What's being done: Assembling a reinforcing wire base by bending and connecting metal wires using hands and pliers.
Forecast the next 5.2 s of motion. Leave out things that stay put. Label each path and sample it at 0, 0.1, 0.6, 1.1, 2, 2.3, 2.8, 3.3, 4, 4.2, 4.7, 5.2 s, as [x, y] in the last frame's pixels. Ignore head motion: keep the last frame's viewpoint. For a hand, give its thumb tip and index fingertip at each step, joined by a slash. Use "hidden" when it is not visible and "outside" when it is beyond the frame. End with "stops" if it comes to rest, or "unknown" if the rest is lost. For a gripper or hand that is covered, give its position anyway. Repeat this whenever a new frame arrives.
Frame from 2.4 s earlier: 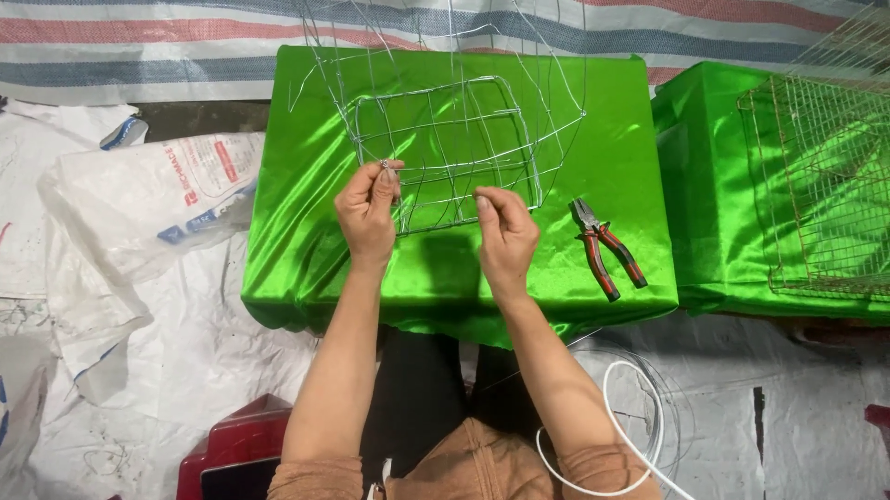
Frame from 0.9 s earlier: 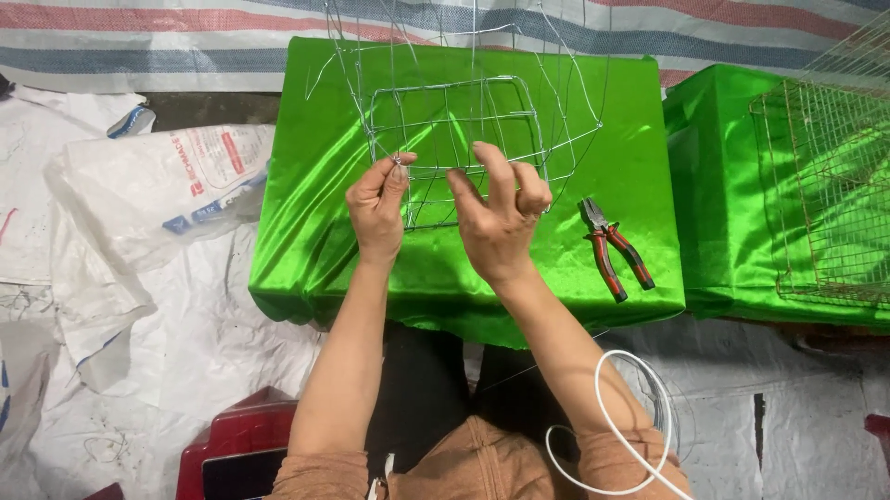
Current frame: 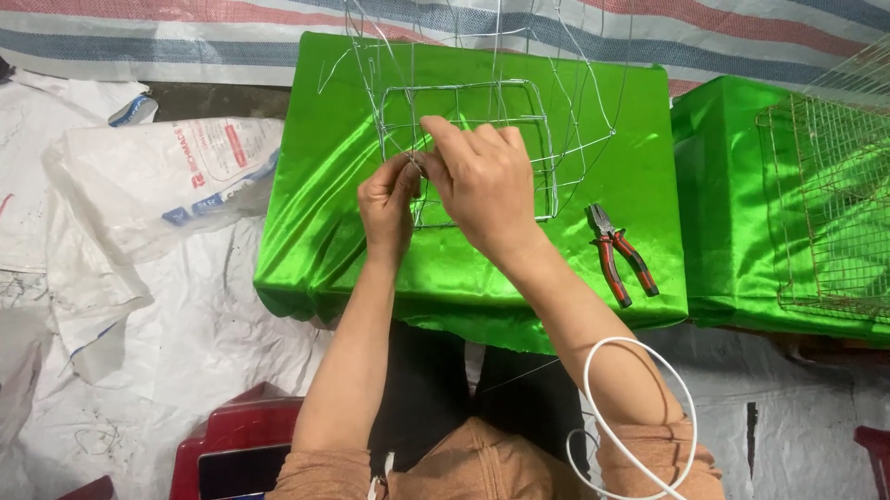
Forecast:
left hand: [416, 165]/[424, 157] [417, 164]/[426, 157] [409, 161]/[420, 156] [421, 165]/[431, 159] [414, 159]/[428, 158] [408, 159]/[423, 155] [403, 154]/[418, 150] [416, 144]/[430, 135] [395, 238]/[384, 209] [404, 234]/[401, 216] [444, 243]/[447, 231] [480, 219]/[475, 206]
right hand: [424, 147]/[427, 125] [425, 143]/[430, 129] [440, 117]/[442, 98] [436, 132]/[425, 115] [459, 147]/[463, 113] [415, 222]/[424, 206] [420, 222]/[422, 206] [437, 232]/[437, 221] [444, 249]/[448, 231] [446, 254]/[450, 235] [486, 242]/[482, 226] [507, 213]/[508, 201]

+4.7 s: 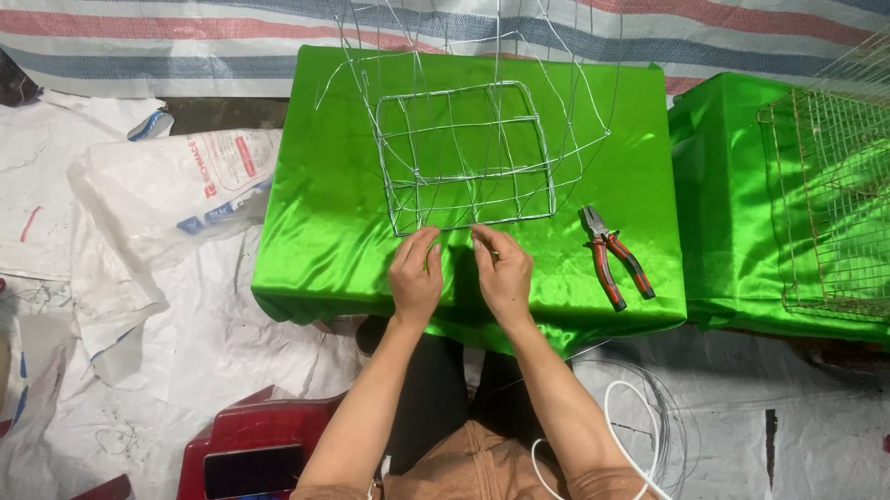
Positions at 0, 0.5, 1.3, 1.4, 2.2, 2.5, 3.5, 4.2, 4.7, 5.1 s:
silver wire cage frame: [467, 118] [468, 118] [463, 118] [465, 119] [464, 115] [462, 115] [450, 92] [452, 92] [472, 101] [461, 101]
left hand: [434, 243]/[438, 232] [467, 219]/[462, 206] [447, 204]/[441, 196] [449, 204]/[444, 196] [448, 196]/[446, 202] [425, 214]/[419, 210] [338, 131]/[328, 103] [380, 103]/[366, 51] [374, 115]/[368, 66] [371, 112]/[368, 58]
right hand: [477, 242]/[472, 226] [496, 213]/[496, 201] [486, 199]/[483, 199] [486, 195]/[480, 196] [451, 135]/[443, 131] [629, 160]/[635, 134] [598, 137]/[604, 113] [524, 42]/[528, 18] [536, 63]/[532, 49] [538, 98]/[536, 77]

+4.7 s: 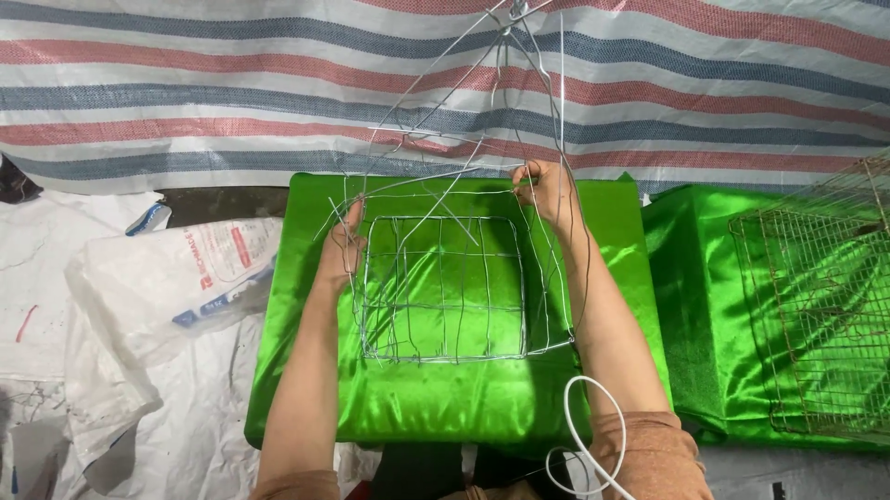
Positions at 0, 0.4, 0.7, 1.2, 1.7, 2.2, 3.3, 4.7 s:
silver wire cage frame: [456, 222] [446, 222] [445, 220] [458, 227] [447, 217] [443, 215] [441, 211] [468, 217]
left hand: [363, 245]/[356, 199] [360, 247]/[356, 198] [359, 249]/[351, 202] [363, 251]/[363, 200] [361, 248]/[355, 199] [371, 245]/[338, 207] [360, 227]/[319, 167] [386, 237]/[373, 153]
right hand: [514, 191]/[510, 181] [518, 218]/[515, 198] [490, 216]/[501, 212] [505, 211]/[506, 210] [500, 208]/[500, 211] [544, 215]/[551, 199] [422, 378]/[432, 341] [421, 380]/[430, 339]

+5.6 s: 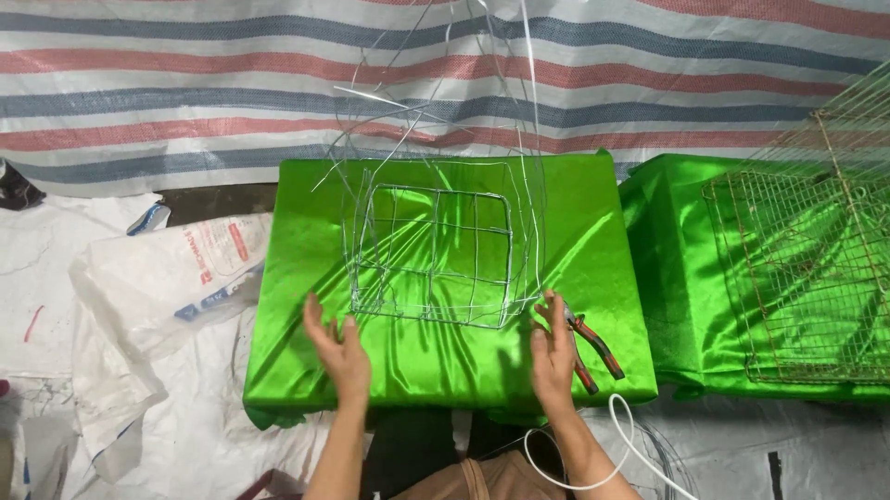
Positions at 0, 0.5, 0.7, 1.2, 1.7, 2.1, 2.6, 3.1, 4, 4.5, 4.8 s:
left hand: [346, 316]/[308, 297] [480, 346]/[472, 317] [480, 332]/[476, 322] [476, 323]/[475, 324] [464, 326]/[465, 327] [463, 322]/[469, 324] [462, 320]/[473, 321] [464, 323]/[475, 321] [477, 320]/[473, 295] [466, 303]/[482, 306] [466, 299]/[480, 304]
right hand: [538, 327]/[562, 293] [566, 303]/[556, 274] [562, 304]/[560, 273] [516, 310]/[517, 304] [499, 309]/[497, 298] [497, 306]/[503, 283] [495, 300]/[487, 275] [498, 307]/[492, 306] [473, 294]/[468, 267] [460, 278]/[459, 272] [454, 278]/[454, 274]

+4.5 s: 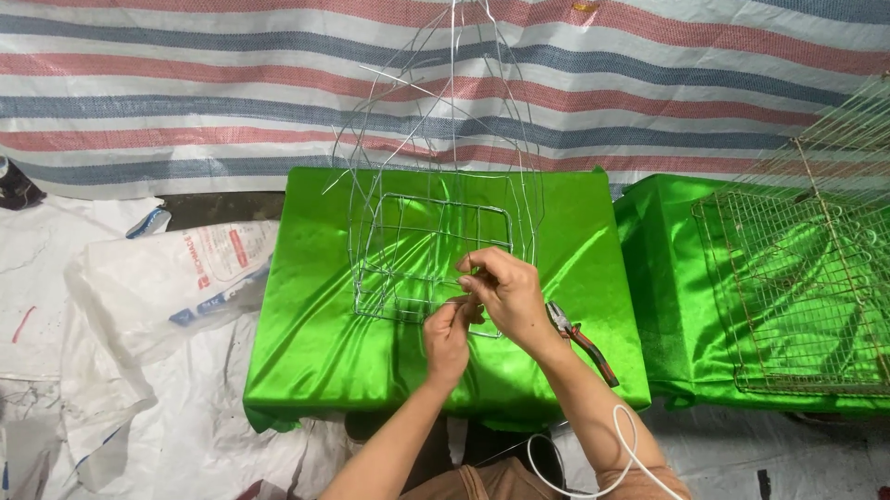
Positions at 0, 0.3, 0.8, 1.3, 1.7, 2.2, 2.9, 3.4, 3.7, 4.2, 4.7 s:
silver wire cage frame: [439, 201] [442, 200] [440, 201] [435, 202] [434, 204] [434, 204] [434, 202] [437, 203] [439, 203] [451, 211] [451, 218]
left hand: [468, 304]/[483, 308] [468, 300]/[482, 306] [464, 295]/[478, 302] [467, 294]/[480, 287] [411, 342]/[416, 327] [439, 347]/[444, 332] [456, 300]/[464, 299] [461, 308]/[465, 293] [355, 317]/[327, 292] [365, 323]/[370, 306] [328, 254]/[324, 235]
right hand: [463, 278]/[463, 272] [459, 277]/[458, 273] [449, 269]/[442, 259] [461, 279]/[459, 246] [550, 306]/[550, 285] [526, 325]/[521, 312] [531, 295]/[519, 296] [532, 294]/[514, 295] [540, 311]/[536, 296] [524, 330]/[524, 308] [597, 271]/[582, 254]

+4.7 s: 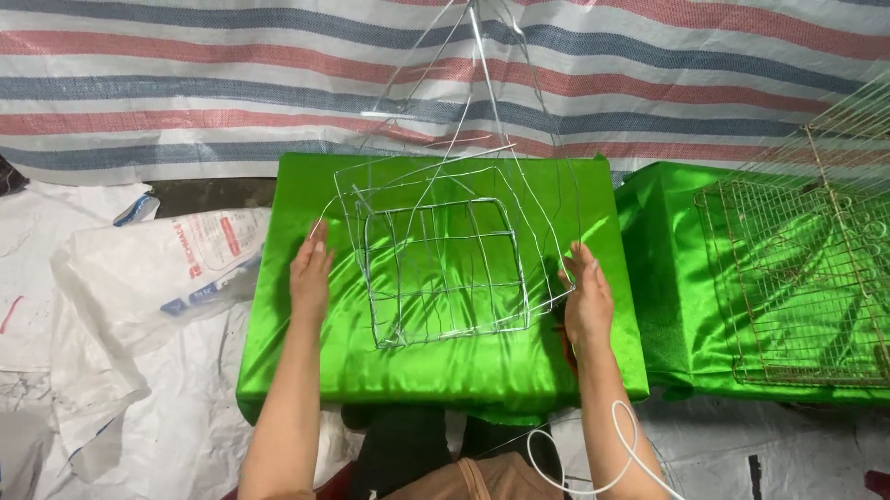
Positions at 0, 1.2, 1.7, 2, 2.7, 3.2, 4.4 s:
left hand: [321, 246]/[317, 225] [317, 320]/[291, 304] [461, 385]/[460, 387] [459, 415]/[456, 418] [419, 352]/[390, 322] [428, 322]/[410, 315] [417, 316]/[411, 316]
right hand: [596, 262]/[581, 245] [578, 235]/[563, 225] [566, 320]/[562, 305] [578, 327]/[575, 311] [446, 342]/[458, 327] [441, 325]/[446, 325] [440, 325]/[446, 320]

